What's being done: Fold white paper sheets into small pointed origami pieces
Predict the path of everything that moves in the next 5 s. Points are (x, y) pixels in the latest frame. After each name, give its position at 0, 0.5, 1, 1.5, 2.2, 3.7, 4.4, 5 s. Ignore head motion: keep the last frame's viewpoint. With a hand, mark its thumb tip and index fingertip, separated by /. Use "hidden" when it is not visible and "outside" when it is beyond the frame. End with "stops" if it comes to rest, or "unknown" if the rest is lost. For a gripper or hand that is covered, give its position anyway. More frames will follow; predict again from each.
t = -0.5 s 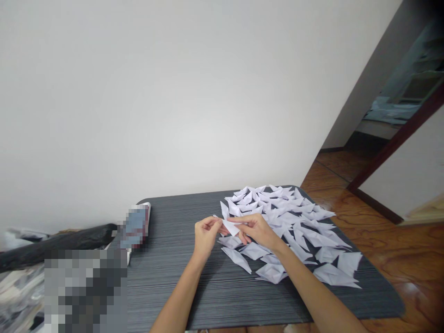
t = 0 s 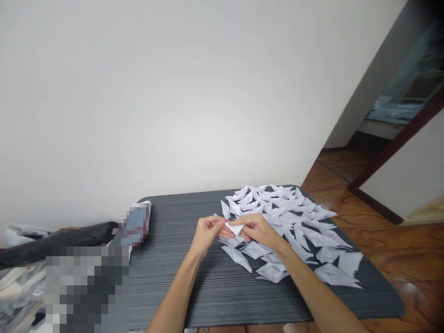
folded white origami paper: (235, 228) (234, 228) (232, 230) (233, 234) (233, 221) (231, 217) (232, 223) (236, 226)
left hand: (228, 220)/(231, 223) (228, 223)/(231, 225) (228, 225)/(231, 229) (229, 227)/(231, 235) (228, 223)/(229, 219) (235, 225)/(228, 221) (227, 220)/(230, 215) (232, 223)/(226, 216)
right hand: (241, 228)/(228, 225) (235, 223)/(228, 220) (231, 225)/(231, 226) (232, 224)/(231, 228) (236, 220)/(232, 216) (231, 222)/(226, 213) (239, 220)/(227, 211) (239, 218)/(229, 209)

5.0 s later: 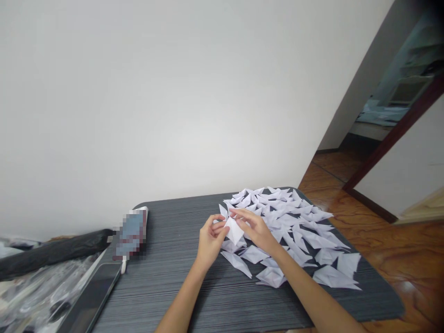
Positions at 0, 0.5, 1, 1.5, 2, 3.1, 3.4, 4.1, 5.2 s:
left hand: (231, 228)/(225, 221) (231, 229)/(230, 224) (238, 234)/(232, 227) (235, 241)/(237, 230) (232, 234)/(236, 231) (228, 227)/(227, 226) (232, 228)/(228, 227) (227, 229)/(231, 229) (220, 227)/(224, 225)
right hand: (238, 223)/(227, 214) (233, 222)/(235, 226) (230, 225)/(233, 231) (235, 226)/(230, 221) (234, 224)/(229, 220) (234, 220)/(244, 225) (234, 222)/(243, 223) (234, 224)/(234, 216) (243, 232)/(232, 215)

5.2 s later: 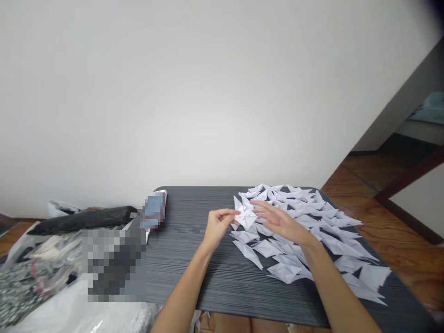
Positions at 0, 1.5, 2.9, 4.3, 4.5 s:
folded white origami paper: (246, 217) (253, 229) (246, 224) (245, 218) (246, 219)
left hand: (236, 216)/(240, 215) (244, 220)/(248, 220) (244, 222)/(246, 226) (244, 218)/(247, 225) (246, 220)/(247, 219)
right hand: (259, 224)/(249, 206) (257, 225)/(251, 226) (245, 219)/(245, 222) (248, 217)/(252, 224) (248, 217)/(249, 219)

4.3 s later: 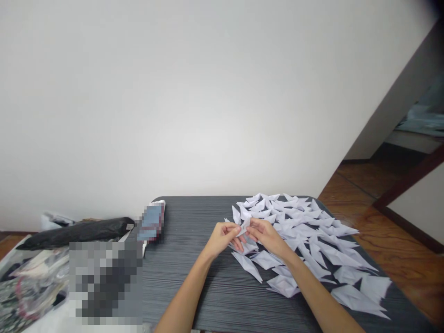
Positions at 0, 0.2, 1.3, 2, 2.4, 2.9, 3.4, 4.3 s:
left hand: (243, 228)/(246, 235) (244, 230)/(245, 229) (242, 232)/(243, 220) (239, 231)/(244, 228) (240, 227)/(241, 220) (239, 224)/(241, 225) (246, 229)/(245, 233) (242, 229)/(241, 221)
right hand: (246, 226)/(250, 234) (247, 227)/(248, 228) (247, 228)/(242, 221) (247, 231)/(242, 227) stops

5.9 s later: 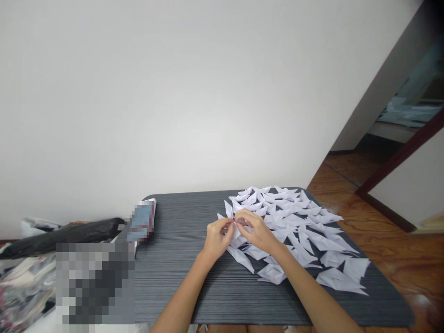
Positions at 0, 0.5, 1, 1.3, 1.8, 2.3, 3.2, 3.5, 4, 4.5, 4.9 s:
folded white origami paper: (234, 228) (235, 227) (235, 227) (234, 225) (234, 226) (234, 223) stops
left hand: (234, 225)/(237, 224) (233, 224)/(235, 223) (232, 225)/(236, 223) (229, 224)/(233, 222) (231, 225)/(236, 221) (230, 226)/(235, 219) (230, 220)/(233, 221) (227, 219)/(230, 220) (234, 225)/(232, 213) (226, 220)/(230, 217) (234, 230)/(235, 221)
right hand: (239, 223)/(236, 225) (239, 223)/(236, 225) (240, 221)/(237, 224) (241, 220)/(237, 220) (239, 221)/(234, 221) (238, 221)/(235, 220) (240, 220)/(238, 222) (241, 218)/(240, 218) (245, 217)/(242, 216) (244, 220)/(239, 217) (243, 222)/(238, 220)

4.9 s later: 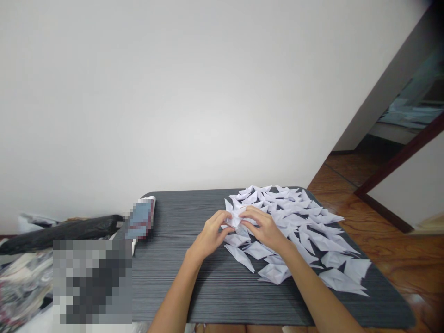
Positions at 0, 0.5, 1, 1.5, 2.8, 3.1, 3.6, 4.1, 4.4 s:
left hand: (234, 229)/(235, 221) (230, 226)/(233, 228) (233, 228)/(235, 224) (227, 223)/(230, 225) (231, 226)/(235, 220) (229, 227)/(237, 221) (229, 226)/(237, 221) stops

